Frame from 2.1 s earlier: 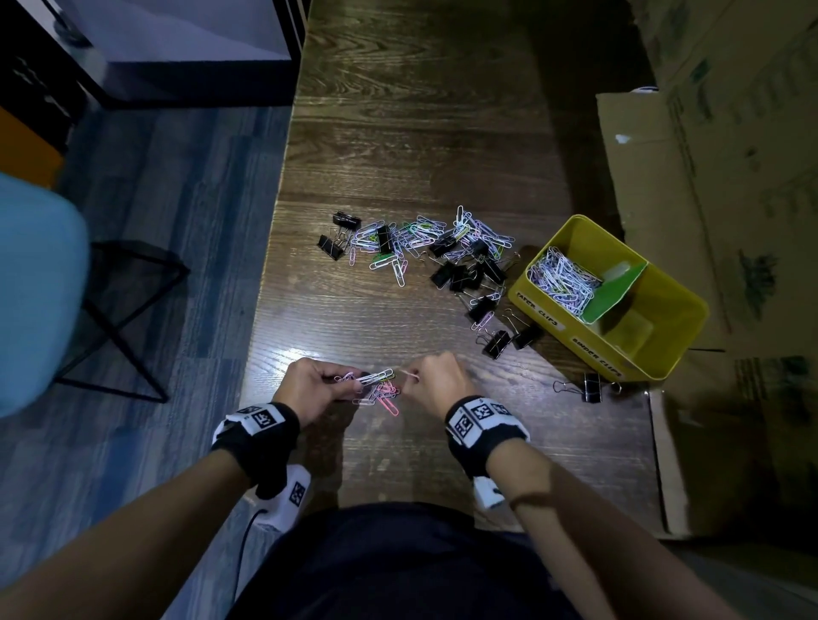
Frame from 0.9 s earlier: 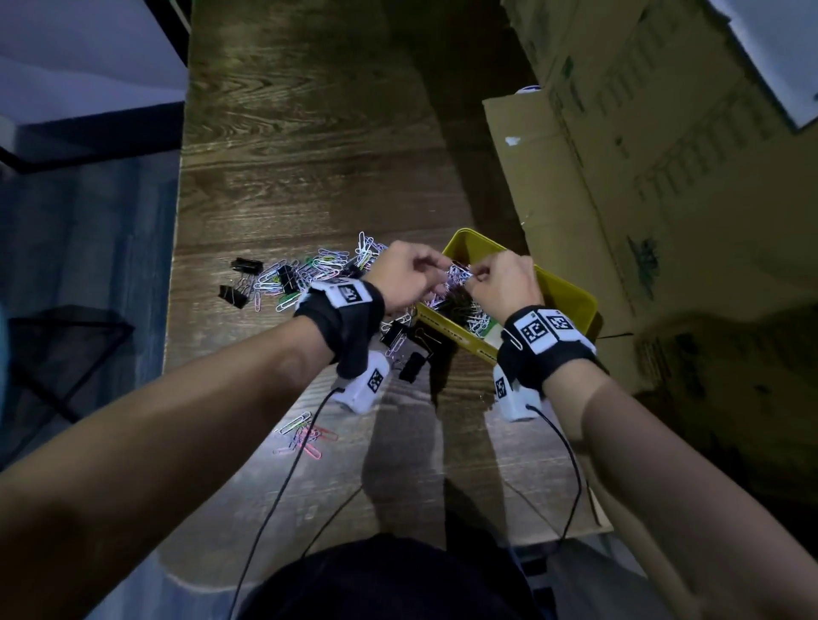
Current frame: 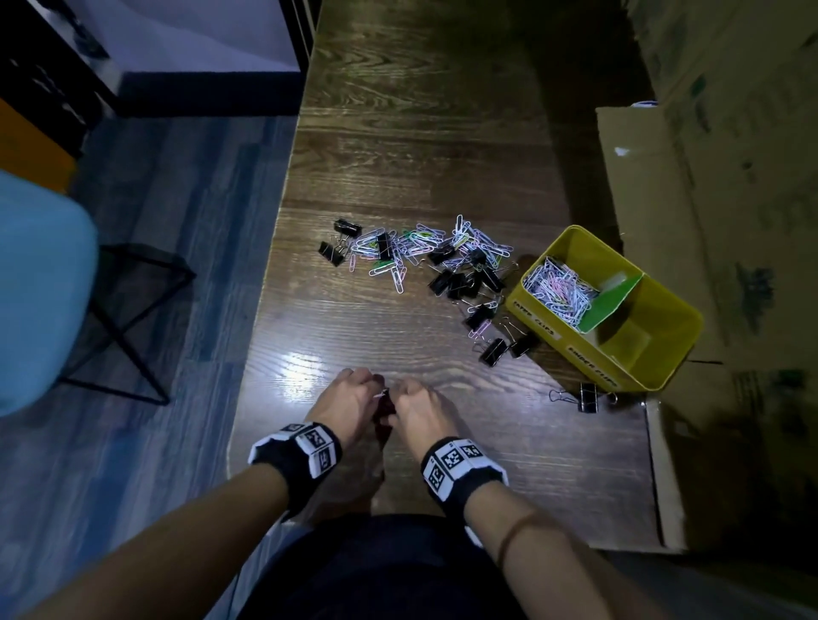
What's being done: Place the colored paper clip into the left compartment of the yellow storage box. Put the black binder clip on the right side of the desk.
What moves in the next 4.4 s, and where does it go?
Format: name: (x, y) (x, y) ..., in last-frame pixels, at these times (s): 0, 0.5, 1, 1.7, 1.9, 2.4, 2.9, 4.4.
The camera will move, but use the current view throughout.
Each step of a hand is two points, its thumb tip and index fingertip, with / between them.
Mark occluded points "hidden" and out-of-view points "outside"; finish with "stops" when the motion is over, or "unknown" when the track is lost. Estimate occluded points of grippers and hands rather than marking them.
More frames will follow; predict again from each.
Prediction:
yellow storage box: (606, 309) (606, 309) (606, 309) (606, 309) (606, 309) (606, 309) (606, 309) (623, 283)
bunch of pink paper clips: (380, 402) (380, 401) (370, 406) (371, 404) (370, 402) (372, 408) (438, 365) hidden
left hand: (373, 409)/(377, 403) (365, 409)/(371, 402) (337, 376)/(349, 359) (357, 409)/(351, 393) (358, 411)/(355, 403) (362, 414)/(355, 397) (378, 343)/(372, 344) (397, 268)/(396, 238)
right hand: (390, 410)/(395, 390) (407, 411)/(402, 410) (402, 396)/(393, 391) (370, 412)/(387, 396) (373, 406)/(385, 407) (374, 404)/(387, 417) (432, 369)/(432, 387) (558, 298)/(543, 290)

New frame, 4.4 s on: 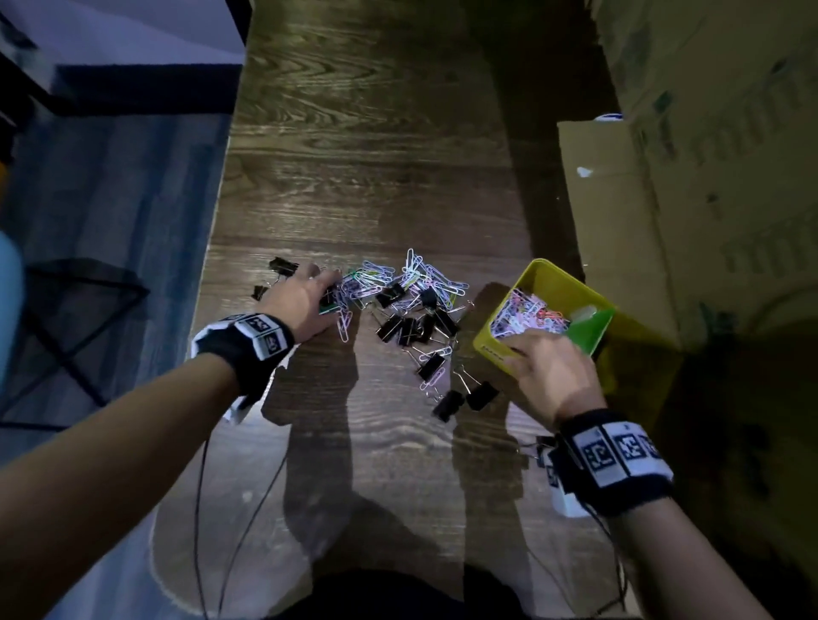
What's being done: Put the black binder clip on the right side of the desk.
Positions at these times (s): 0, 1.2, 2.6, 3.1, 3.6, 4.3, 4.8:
yellow storage box: (578, 343) (599, 330) stops
small black binder clip: (327, 298) (346, 239) stops
pair of black binder clips: hidden hidden (465, 249) (457, 244) (450, 240) stops
bunch of black binder clips: hidden (401, 319) (357, 304) (359, 326) (367, 328) (393, 218) (405, 207)
left hand: (339, 316)/(338, 280) (394, 345)/(406, 301) (346, 301)/(355, 297) (349, 326)/(358, 321) (363, 322)/(371, 322) (388, 224)/(391, 210) (420, 353)/(423, 332)
right hand: (510, 355)/(496, 343) (420, 344)/(417, 312) (455, 263)/(451, 260) (448, 241)/(446, 243) (378, 302)/(380, 301) (446, 332)/(445, 327) (459, 346)/(450, 338)

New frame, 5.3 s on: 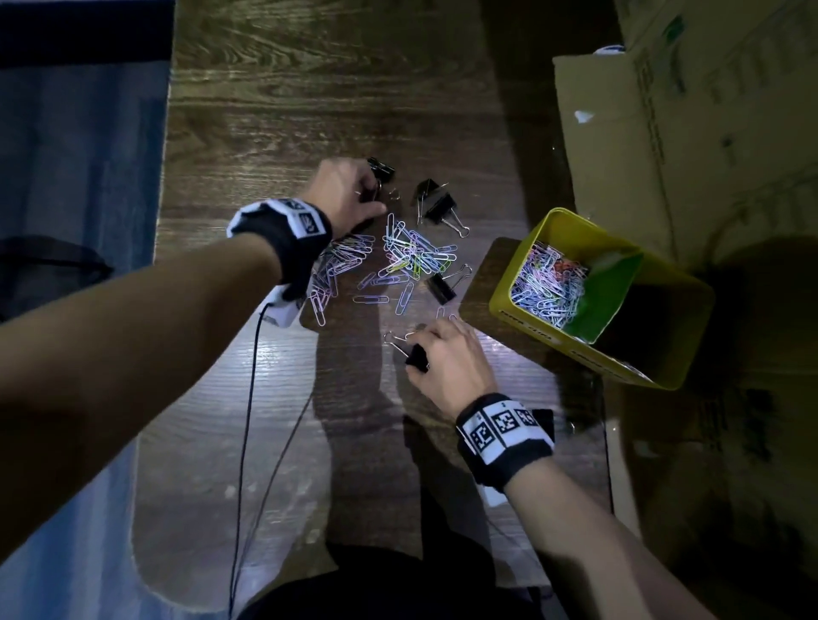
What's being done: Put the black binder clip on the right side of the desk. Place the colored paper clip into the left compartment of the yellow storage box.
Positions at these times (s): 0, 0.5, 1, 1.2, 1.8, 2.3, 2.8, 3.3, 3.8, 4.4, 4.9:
black binder clip: (368, 194) (399, 185) stops
black binder clip: (418, 358) (445, 284) (466, 281) (472, 268) stops
black binder clip: (441, 384) (441, 384) (441, 384) (441, 384) (431, 381) (464, 378) hidden hidden hidden (481, 405) (481, 405)
left hand: (384, 205)/(369, 188) (418, 274)/(439, 255) (425, 291)/(441, 256) (417, 312)/(430, 275) (324, 279)/(314, 247) (329, 288)/(315, 256) (302, 295)/(289, 271) (356, 303)/(342, 264) (388, 310)/(382, 267) (406, 319)/(409, 276) (365, 389)/(373, 350)
right hand: (409, 365)/(409, 342) (447, 305)/(423, 290) (454, 312)/(460, 301) (452, 306)/(468, 285) (426, 398)/(426, 375) (442, 400)/(456, 367) (431, 375)/(445, 336) (406, 384)/(404, 339) (404, 334)/(430, 288) (414, 375)/(431, 314) (366, 425)/(396, 357)

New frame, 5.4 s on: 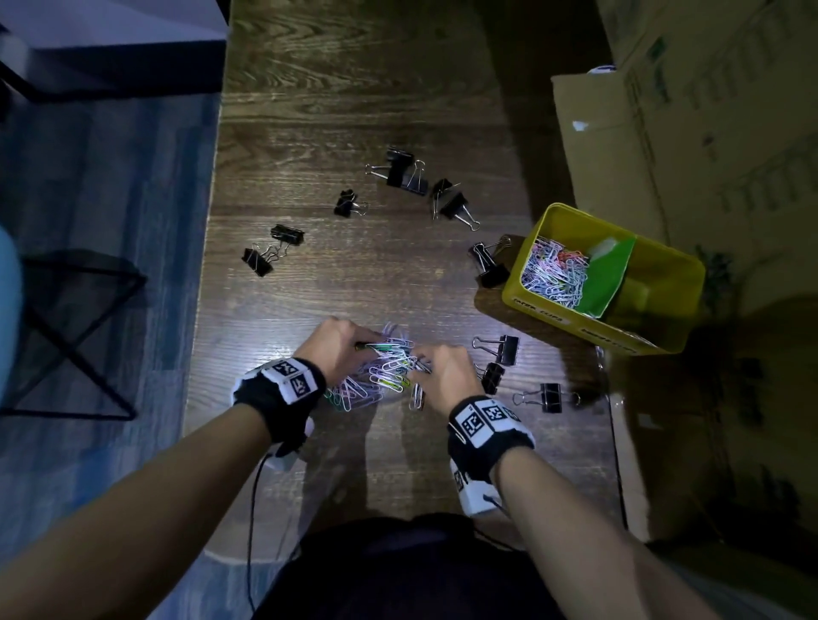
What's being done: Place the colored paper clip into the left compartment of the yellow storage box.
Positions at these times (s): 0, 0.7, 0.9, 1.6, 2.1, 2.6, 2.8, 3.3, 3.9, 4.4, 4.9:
bunch of colored paper clips: (371, 348) (420, 281) (522, 217) hidden hidden hidden hidden hidden hidden hidden hidden
bunch of colored paper clips: (406, 364) (489, 310) (568, 273) (556, 257) hidden hidden hidden hidden hidden hidden hidden
bunch of colored paper clips: hidden (390, 374) (390, 374) (390, 374) (397, 386) (376, 372) (372, 370) (361, 348) (549, 234) (585, 246) hidden
bunch of pale paper clips: hidden hidden hidden hidden hidden hidden (389, 370) (414, 349) (591, 234) (579, 253) hidden
left hand: (378, 352)/(384, 335) (417, 286)/(428, 269) (523, 219)/(533, 202) (535, 242)/(534, 248) (387, 396)/(392, 358) (365, 387)/(373, 355) (363, 379)/(367, 368) (353, 358)/(357, 346) (536, 235)/(537, 226) (564, 247)/(570, 241) (393, 347)/(389, 310)
right hand: (408, 370)/(409, 351) (484, 322)/(495, 303) (558, 284)/(578, 270) (559, 267)/(559, 240) (394, 420)/(423, 352) (397, 389)/(391, 354) (396, 380)/(396, 368) (400, 366)/(410, 346) (567, 236)/(587, 228) (576, 253)/(584, 238) (421, 409)/(420, 407)

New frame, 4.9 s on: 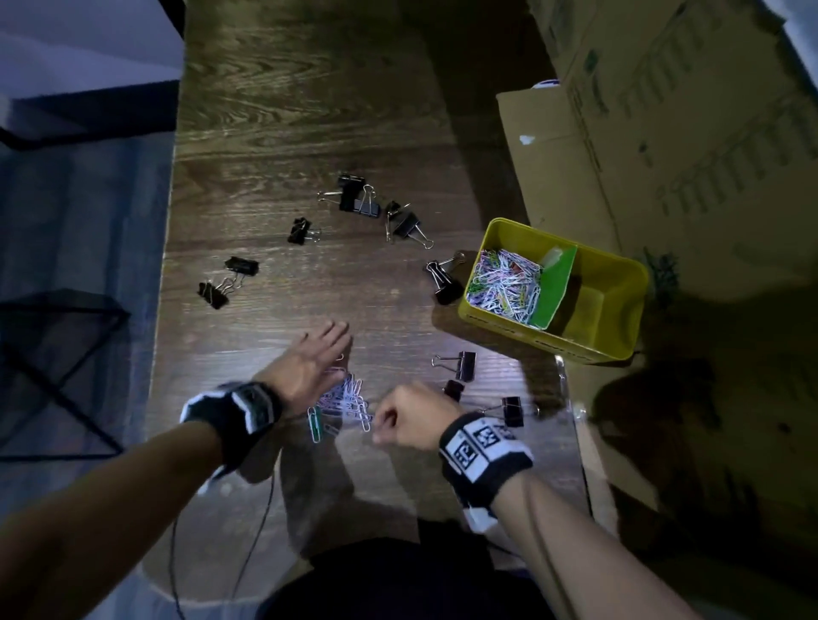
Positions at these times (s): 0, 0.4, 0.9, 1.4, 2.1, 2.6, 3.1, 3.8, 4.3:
small bunch of green and white paper clips: (314, 423) (314, 423) (313, 408) (312, 393) (323, 318) (511, 251) hidden hidden hidden
bunch of lilac paper clips: (345, 400) (336, 394) (330, 409) (332, 399) (407, 337) (531, 253) hidden hidden hidden
small bunch of pale paper clips: hidden hidden hidden hidden (325, 400) (325, 400) (325, 400) (328, 407) (335, 421)
left hand: (348, 372)/(346, 334) (304, 453)/(303, 374) (312, 421)/(325, 402) (315, 391)/(320, 384) (325, 332)/(330, 323) (509, 265)/(510, 264) (400, 291)/(410, 289) (325, 428)/(320, 384) (324, 438)/(334, 425)
right hand: (376, 434)/(376, 432) (341, 435)/(359, 375) (353, 413)/(346, 399) (350, 405)/(342, 398) (393, 343)/(406, 316) (507, 253)/(520, 243) (465, 277)/(464, 255) (350, 434)/(350, 373) (358, 422)/(350, 413)

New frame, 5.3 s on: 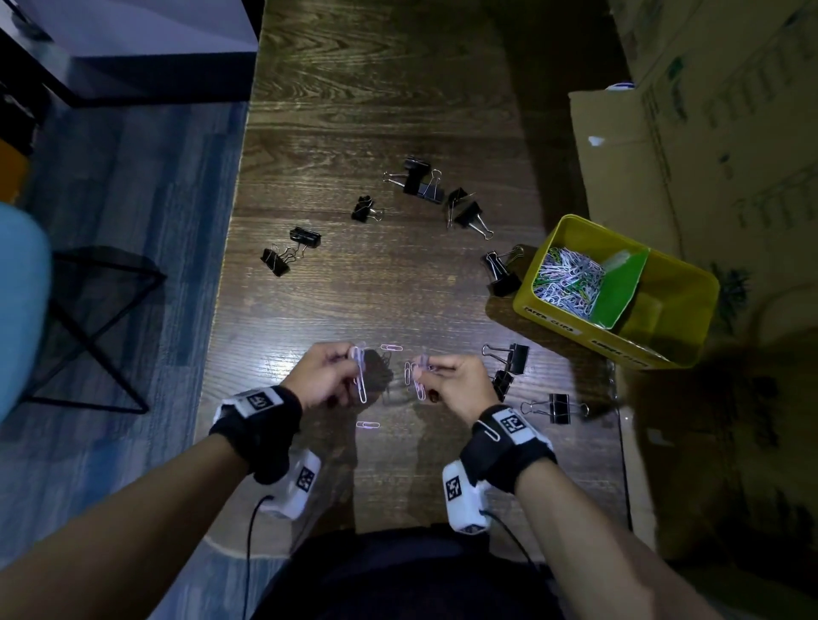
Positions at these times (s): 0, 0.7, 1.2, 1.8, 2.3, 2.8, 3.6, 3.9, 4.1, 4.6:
small bunch of pale paper clips: (359, 372) (353, 374) hidden hidden hidden (358, 347) (390, 349) (383, 354) stops
small bunch of pale paper clips: (418, 376) (450, 368) hidden hidden (449, 383) (409, 375) hidden hidden hidden (445, 363)
left hand: (354, 372)/(357, 374) (374, 333)/(367, 368) (378, 429)/(372, 413) (378, 413)/(369, 406) (368, 397)/(365, 406) (372, 321)/(382, 337) (382, 354)/(375, 342) (376, 360)/(371, 350) (374, 358)/(370, 353) (380, 362)/(375, 358)
right hand: (413, 374)/(416, 365) (428, 333)/(442, 355) (412, 363)/(420, 370) (422, 391)/(420, 403) (442, 379)/(440, 386) (402, 365)/(428, 386) (402, 380)/(402, 380) (402, 384)/(400, 387) (408, 380)/(420, 371) (444, 366)/(453, 374)

